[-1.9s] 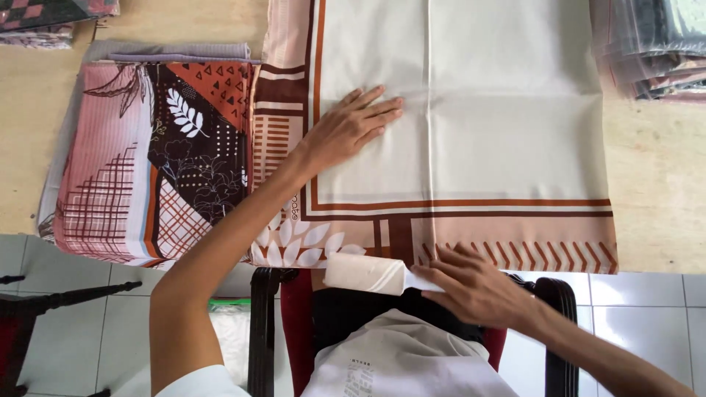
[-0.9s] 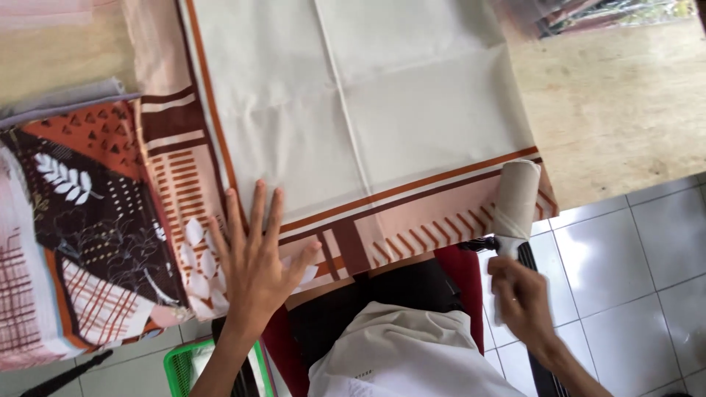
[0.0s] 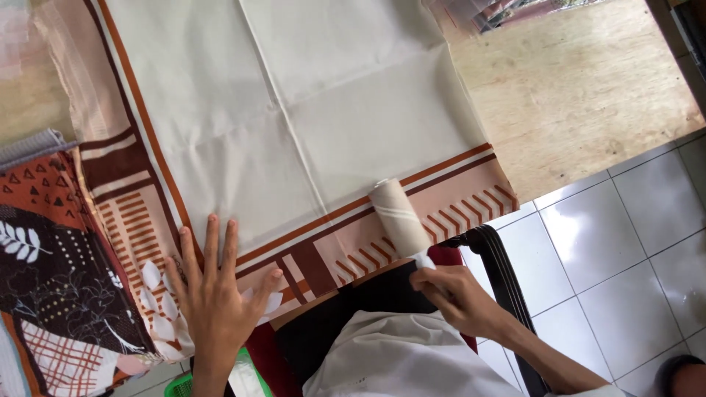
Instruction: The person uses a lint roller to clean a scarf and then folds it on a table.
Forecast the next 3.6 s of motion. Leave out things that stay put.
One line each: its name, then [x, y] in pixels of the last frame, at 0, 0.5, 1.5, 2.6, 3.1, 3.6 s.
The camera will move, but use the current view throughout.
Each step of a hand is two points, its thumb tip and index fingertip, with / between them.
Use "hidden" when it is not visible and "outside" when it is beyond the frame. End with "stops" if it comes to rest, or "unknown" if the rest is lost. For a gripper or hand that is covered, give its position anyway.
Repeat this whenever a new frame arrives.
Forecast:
lint roller with white handle: [407, 234] [471, 213] [322, 171] [425, 110] [516, 38] [509, 44]
cream scarf with pink and brown border: [285, 121] [285, 121] [285, 121] [285, 121] [285, 121] [289, 143]
left hand: [281, 272]/[233, 221] [280, 273]/[232, 220] [288, 204]/[260, 138] [288, 208]/[261, 145] [332, 36]/outside outside
right hand: [424, 284]/[414, 292] [478, 280]/[455, 277] [354, 212]/[340, 206] [439, 154]/[424, 147] [500, 88]/[485, 97] [497, 95]/[482, 96]

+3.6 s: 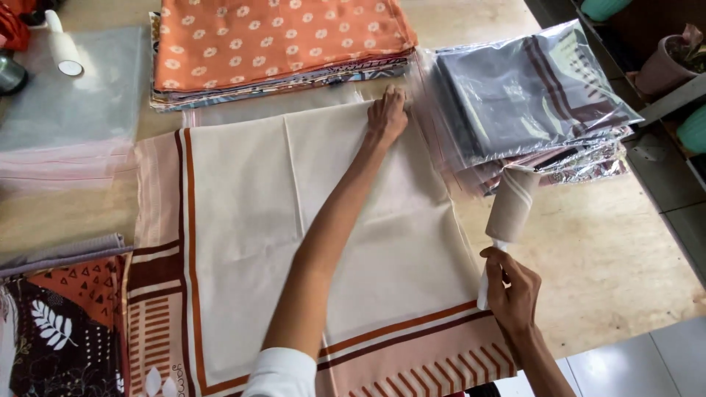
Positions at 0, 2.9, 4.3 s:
lint roller with white handle: [506, 221] [420, 216] [420, 216]
cream scarf with pink and brown border: [309, 251] outside outside
left hand: [398, 108]/[401, 99] outside outside
right hand: [496, 259]/[483, 256] [505, 272]/[526, 273] [554, 209]/[553, 225]

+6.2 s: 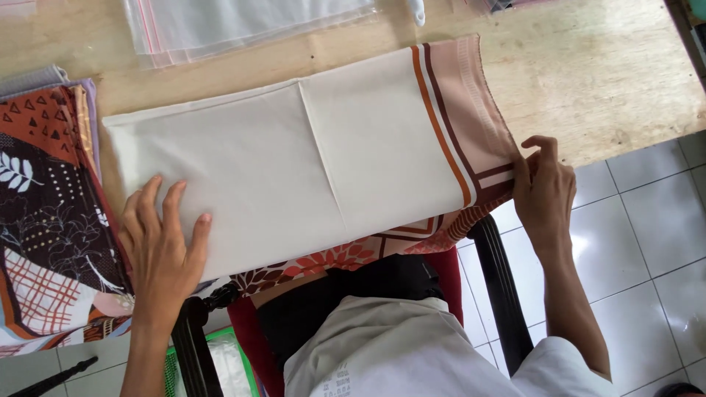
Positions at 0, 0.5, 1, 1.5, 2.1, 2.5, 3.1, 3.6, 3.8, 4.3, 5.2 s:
lint roller with white handle: [416, 9] [416, 9] [416, 9] [416, 9] [416, 9] [416, 9] [416, 9] outside outside [287, 24] [284, 21]
cream scarf with pink and brown border: [320, 171] [321, 167] [321, 167] [335, 158] [333, 160] [341, 153] [343, 153] [308, 163] [308, 163] [320, 156] [326, 158]
left hand: [204, 217]/[184, 186] [242, 177]/[214, 135] [222, 139]/[205, 95] [163, 118]/[156, 113] [326, 324]/[337, 305] [296, 271]/[284, 248] [280, 273]/[275, 268] [217, 261]/[213, 245] [157, 174]/[146, 160] [109, 121]/[112, 99] [104, 115]/[97, 88]
right hand: [520, 153]/[527, 147] [389, 149]/[389, 109] [385, 79]/[381, 37] [427, 48]/[425, 38] [438, 289]/[385, 288] [361, 234]/[367, 218] [466, 121]/[452, 123] outside outside [359, 59]/[369, 38] [352, 52]/[357, 35]

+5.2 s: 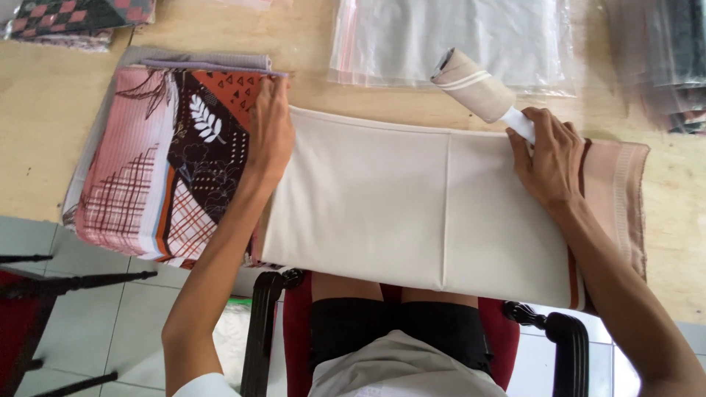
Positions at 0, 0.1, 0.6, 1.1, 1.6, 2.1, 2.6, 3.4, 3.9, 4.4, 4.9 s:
lint roller with white handle: [488, 98] [484, 98] [294, 214] [298, 103] [320, 129] [316, 273] [552, 288] [657, 92] [645, 85] [658, 95] [677, 109]
cream scarf with pink and brown border: [447, 210] [447, 208] [444, 212] [444, 212] [444, 212] [444, 212] [444, 212] [442, 207] [440, 206] [431, 200] [448, 193]
left hand: [285, 107]/[292, 86] [284, 109]/[288, 83] [339, 282]/[340, 249] [328, 281]/[331, 243] [315, 274]/[316, 236] [284, 209]/[294, 176] [340, 215]/[329, 175] [327, 128]/[324, 119] [318, 97]/[317, 101] [321, 84]/[319, 88] [361, 170]/[353, 135]
right hand: [512, 127]/[524, 114] [512, 128]/[524, 114] [356, 213]/[338, 195] [356, 121]/[344, 100] [372, 145]/[365, 127] [318, 317]/[330, 303] [515, 319]/[528, 321] [597, 141]/[589, 129] [604, 115]/[603, 117] unknown

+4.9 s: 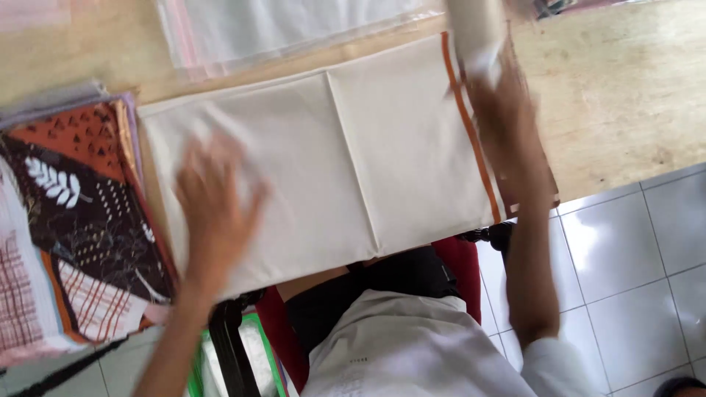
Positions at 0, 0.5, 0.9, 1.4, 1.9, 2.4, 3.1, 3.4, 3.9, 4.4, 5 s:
lint roller with white handle: [477, 33] [433, 214] [515, 200] [553, 185] [556, 184] [576, 185] [438, 78] [514, 47] [499, 55] [387, 119] [364, 154]
left hand: [255, 173]/[227, 139] [289, 224]/[252, 173] [287, 224]/[249, 173] [287, 223]/[248, 171] [286, 224]/[249, 174] [282, 225]/[245, 174] [307, 155]/[299, 97] [309, 155]/[300, 96] [309, 154]/[299, 98] [306, 152]/[296, 93] [313, 162]/[298, 97]
right hand: [483, 98]/[452, 107] [464, 277]/[433, 269] [505, 254]/[491, 256] [549, 241]/[529, 234] [543, 239]/[523, 233] [561, 238]/[540, 227] [443, 124]/[448, 120] [501, 95]/[516, 82] [487, 100]/[500, 86] [410, 155]/[411, 144] [385, 190]/[389, 172]

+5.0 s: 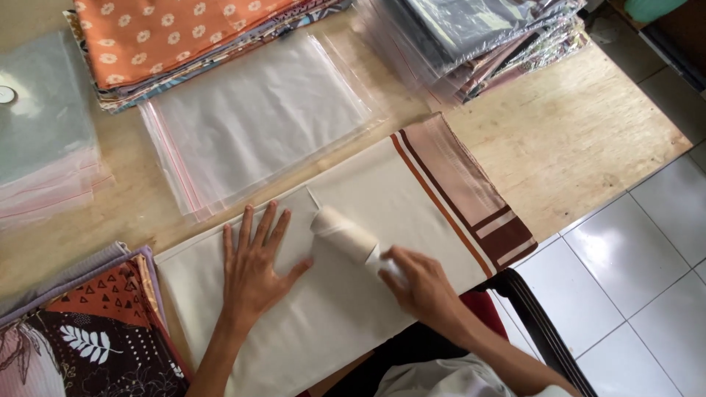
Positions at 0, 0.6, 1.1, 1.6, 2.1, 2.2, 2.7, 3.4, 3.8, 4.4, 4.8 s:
lint roller with white handle: [356, 243] [375, 233] [462, 178] [479, 186] [410, 245] [452, 211] [396, 286] [405, 292] [496, 240] [493, 233] [440, 276]
left hand: [314, 263]/[290, 212] [313, 262]/[289, 212] [313, 264]/[289, 214] [311, 261]/[287, 209] [309, 261]/[287, 209] [308, 261]/[287, 209] [308, 261]/[285, 210] [324, 288]/[315, 230] stops
right hand: [383, 269]/[382, 253] [401, 259]/[407, 251] [466, 220]/[478, 207] [482, 221]/[491, 213] [427, 282]/[432, 269] [460, 252]/[465, 236] [418, 319]/[422, 308] [425, 328]/[429, 317] [499, 282]/[505, 278] [495, 271]/[505, 263] [459, 306]/[458, 304]

